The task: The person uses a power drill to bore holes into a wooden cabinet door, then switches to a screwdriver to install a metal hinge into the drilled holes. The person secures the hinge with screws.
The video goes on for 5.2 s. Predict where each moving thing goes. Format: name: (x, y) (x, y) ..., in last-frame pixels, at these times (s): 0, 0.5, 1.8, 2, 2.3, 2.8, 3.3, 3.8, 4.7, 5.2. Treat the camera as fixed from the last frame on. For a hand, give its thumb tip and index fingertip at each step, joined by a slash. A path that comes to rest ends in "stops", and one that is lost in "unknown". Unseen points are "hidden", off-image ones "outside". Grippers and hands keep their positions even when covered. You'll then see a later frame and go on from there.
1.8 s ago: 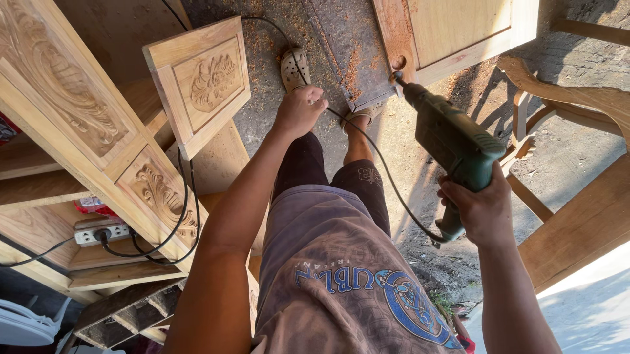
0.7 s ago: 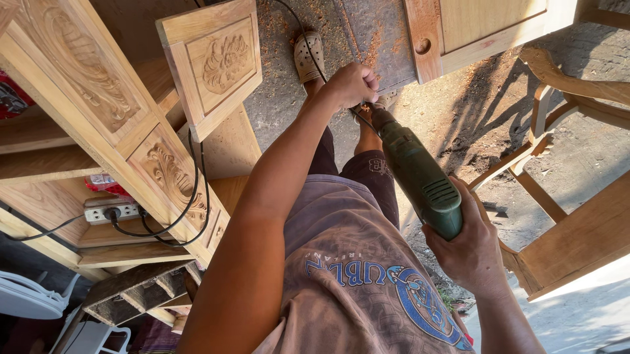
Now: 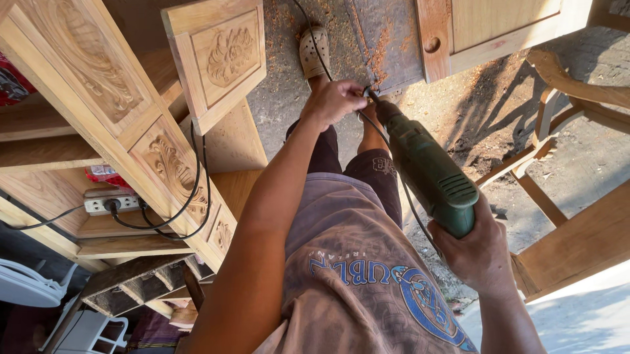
green power drill: (429, 171) (432, 176) (431, 172) (470, 149) (467, 106) (456, 93) (448, 86) (450, 86) (461, 77) (453, 78)
left hand: (364, 103)/(364, 96) (365, 104)/(365, 95) (354, 60)/(353, 44) (461, 100)/(463, 72) (537, 164)/(524, 149) (505, 132)/(491, 123) (482, 125)/(467, 121) (490, 130)/(476, 125) (516, 107)/(501, 103) (493, 103)/(481, 103)
right hand: (433, 223)/(460, 185) (429, 225)/(445, 198) (435, 217)/(460, 174) (456, 191)/(484, 172) (458, 170)/(469, 162) (449, 156)/(477, 141) (449, 154)/(478, 117) (457, 157)/(483, 118) (477, 141)/(499, 117) (471, 140)/(493, 110)

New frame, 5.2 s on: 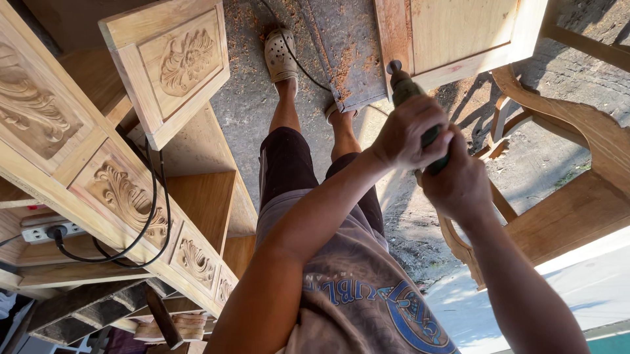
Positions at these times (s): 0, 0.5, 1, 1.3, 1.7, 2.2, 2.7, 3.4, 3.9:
green power drill: (413, 102) (422, 102) (434, 188) (416, 197) (433, 191) (400, 202) (378, 209) (389, 201) (388, 208)
metal cabinet hinge: hidden hidden hidden hidden hidden hidden hidden (338, 31) (370, 96)
left hand: (449, 132)/(439, 130) (465, 129)/(452, 127) (445, 202)/(452, 176) (361, 101)/(363, 100) (361, 74)/(378, 54) outside unknown
right hand: (430, 162)/(450, 134) (436, 159)/(458, 131) (429, 226)/(447, 205) (416, 235)/(427, 214) (428, 230)/(440, 216) unknown

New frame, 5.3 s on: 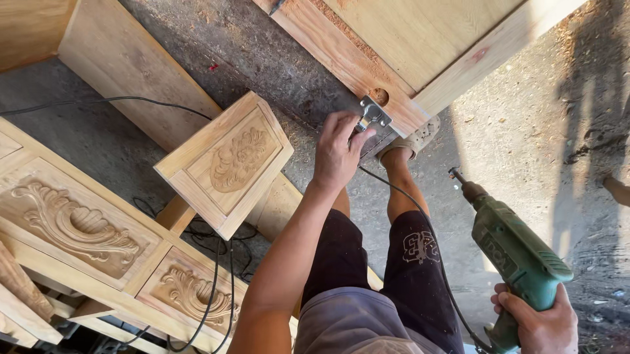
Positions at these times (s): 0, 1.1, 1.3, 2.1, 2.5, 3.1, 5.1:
green power drill: (515, 252) (521, 245) (520, 245) (526, 243) (370, 233) (170, 276) hidden
left hand: (374, 132)/(360, 116) (391, 107)/(371, 85) (394, 106)/(372, 86) (392, 201)/(403, 185) (322, 248)/(331, 202) (152, 276)/(173, 251) outside
right hand: (506, 294)/(523, 278) (513, 289)/(530, 271) (512, 288)/(529, 269) (533, 296)/(532, 258) (428, 269)/(413, 242) (188, 320)/(188, 298) outside

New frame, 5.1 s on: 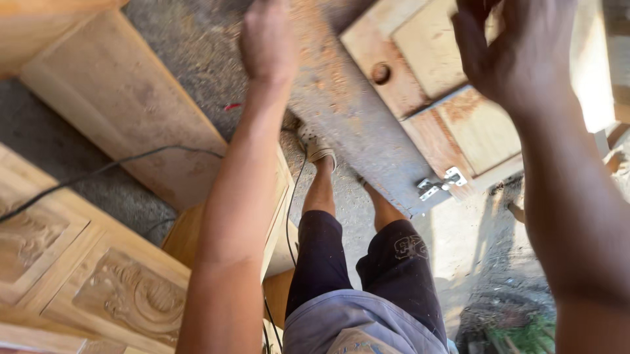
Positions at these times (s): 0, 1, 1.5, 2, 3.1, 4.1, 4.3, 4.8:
red-handled screwdriver: hidden (485, 264) (502, 243) (502, 249) (505, 221) (499, 215) stops
small metal screw: hidden hidden (438, 211) (435, 212) hidden (473, 197) (472, 196) hidden
left hand: (275, 14)/(280, 3) (416, 220)/(419, 214) (433, 211)/(439, 208) (430, 214)/(436, 209) (442, 174)/(449, 177) (427, 188)/(436, 164) (430, 183)/(442, 159) (445, 180)/(448, 171)
right hand: (480, 17)/outside (487, 266)/(502, 248) (518, 255)/(535, 253) (515, 261)/(534, 260) (499, 223)/(516, 225) (498, 219)/(512, 227) (500, 218)/(512, 225) (501, 219)/(515, 223)

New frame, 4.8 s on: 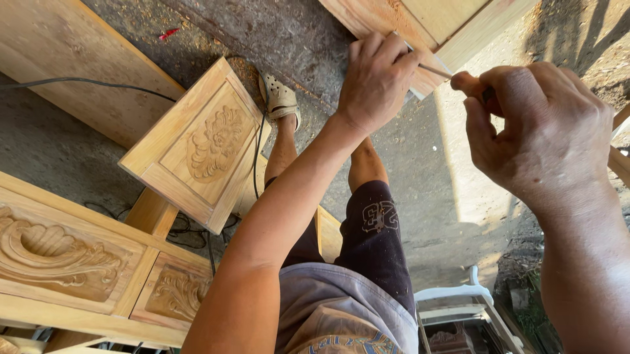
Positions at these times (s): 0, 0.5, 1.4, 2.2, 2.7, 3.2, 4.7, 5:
metal cabinet hinge: hidden hidden (397, 58) (399, 55) (401, 55) (403, 52) (412, 44) (411, 45)
red-handled screwdriver: (465, 83) (463, 86) (464, 81) (467, 80) (461, 82) (447, 82) (472, 83) (475, 72)
small metal screw: hidden hidden (413, 65) (413, 64) (413, 64) (406, 63) (423, 50) (425, 53)
left hand: (414, 67)/(417, 51) (409, 64)/(418, 56) (392, 84)/(383, 37) (392, 80)/(392, 30) (395, 75)/(394, 28) (409, 61)/(398, 26) (423, 49)/(414, 13) (423, 49)/(413, 14)
right hand: (466, 92)/(489, 93) (464, 97)/(483, 95) (465, 90)/(494, 95) (467, 88)/(494, 93) (463, 83)/(489, 104) (452, 93)/(461, 89) (470, 93)/(491, 89) (477, 90)/(499, 90)

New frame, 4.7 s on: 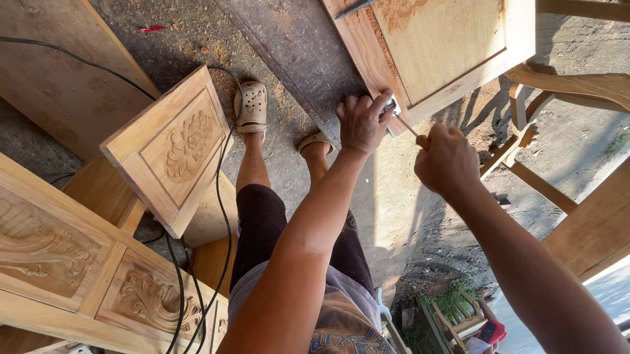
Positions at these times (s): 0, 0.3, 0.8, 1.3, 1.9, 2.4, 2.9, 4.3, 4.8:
metal cabinet hinge: (390, 107) (390, 108) (390, 108) (390, 108) (389, 110) (388, 110) (383, 109) (384, 110) (372, 111)
red-handled screwdriver: (423, 142) (424, 135) (424, 138) (418, 140) (422, 138) (426, 134) (423, 138) (427, 128) (414, 130)
left hand: (393, 111)/(392, 87) (394, 112)/(393, 89) (393, 109)/(391, 86) (393, 110)/(392, 86) (393, 111)/(393, 87) (394, 111)/(393, 86) (390, 112)/(389, 88) (389, 112)/(387, 88) (381, 114)/(380, 91)
right hand: (423, 147)/(433, 148) (425, 146)/(436, 149) (422, 147)/(434, 146) (414, 147)/(422, 144) (423, 135)/(433, 133) (420, 134)/(438, 131) (429, 134)/(441, 122) (434, 137)/(448, 125) (413, 139)/(416, 123)

